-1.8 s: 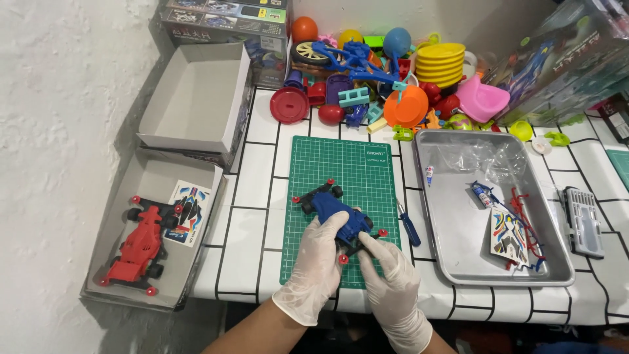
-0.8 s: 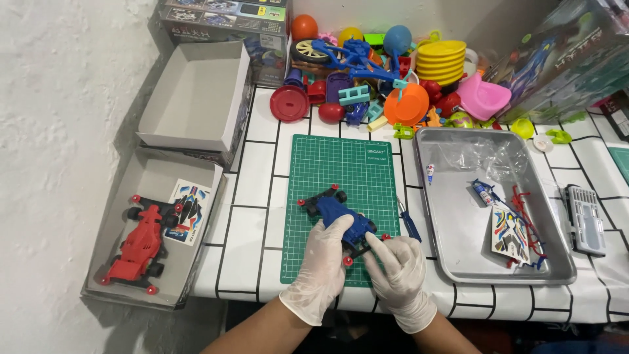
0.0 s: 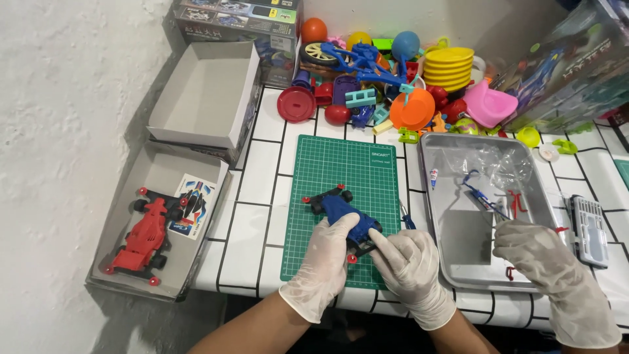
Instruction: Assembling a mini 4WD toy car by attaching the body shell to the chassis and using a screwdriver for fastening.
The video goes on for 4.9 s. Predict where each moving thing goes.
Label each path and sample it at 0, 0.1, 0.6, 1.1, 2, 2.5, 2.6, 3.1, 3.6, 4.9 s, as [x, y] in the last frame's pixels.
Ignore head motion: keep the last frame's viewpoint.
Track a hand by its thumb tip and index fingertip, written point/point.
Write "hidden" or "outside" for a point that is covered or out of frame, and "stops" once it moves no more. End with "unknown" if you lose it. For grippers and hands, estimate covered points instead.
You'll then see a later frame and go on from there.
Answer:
blue mini 4WD toy car: [344, 217] [346, 219] [347, 215] [346, 211] [344, 205] [348, 203] [348, 201] [357, 207] [354, 203] [362, 208]
left hand: [357, 215]/[357, 216] [360, 215]/[360, 217] [358, 212]/[358, 215] [357, 206]/[357, 209] [357, 198]/[357, 199] [360, 199]/[358, 194] [361, 199]/[359, 191] [372, 207]/[368, 193] [374, 216]/[363, 181] [383, 228]/[370, 194]
right hand: [375, 243]/[375, 232] [377, 244]/[377, 232] [374, 239]/[373, 229] [376, 229]/[370, 221] [376, 226]/[376, 215] [380, 226]/[381, 215] [381, 226]/[383, 215] [390, 238]/[395, 229] [418, 250]/[443, 220] [392, 239]/[373, 222]

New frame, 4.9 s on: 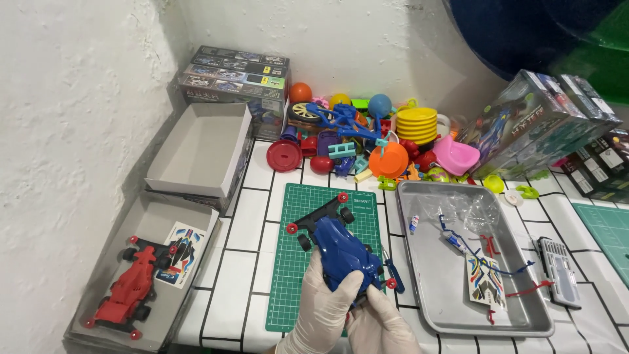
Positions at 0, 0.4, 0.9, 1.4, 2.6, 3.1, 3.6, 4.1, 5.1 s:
blue mini 4WD toy car: [342, 253] [345, 252] [346, 249] [349, 250] [340, 243] [358, 255] [356, 265] [371, 259] [380, 277]
blue-handled screwdriver: [393, 272] [393, 272] [393, 272] [393, 272] [387, 255] [449, 266] [599, 289] hidden hidden
left hand: [361, 272]/[349, 239] [361, 268]/[354, 241] [363, 262]/[356, 239] [366, 264]/[357, 242] [354, 246]/[349, 234] [370, 263]/[363, 244] [364, 276]/[352, 250] [379, 270]/[359, 242] [388, 325]/[382, 245]
right hand: [371, 283]/[354, 266] [370, 285]/[363, 261] [363, 290]/[364, 262] [369, 284]/[367, 264] [408, 281]/[399, 274] [445, 273]/[445, 253] [598, 295]/[599, 290] [569, 295]/[578, 288] [396, 308]/[380, 330]

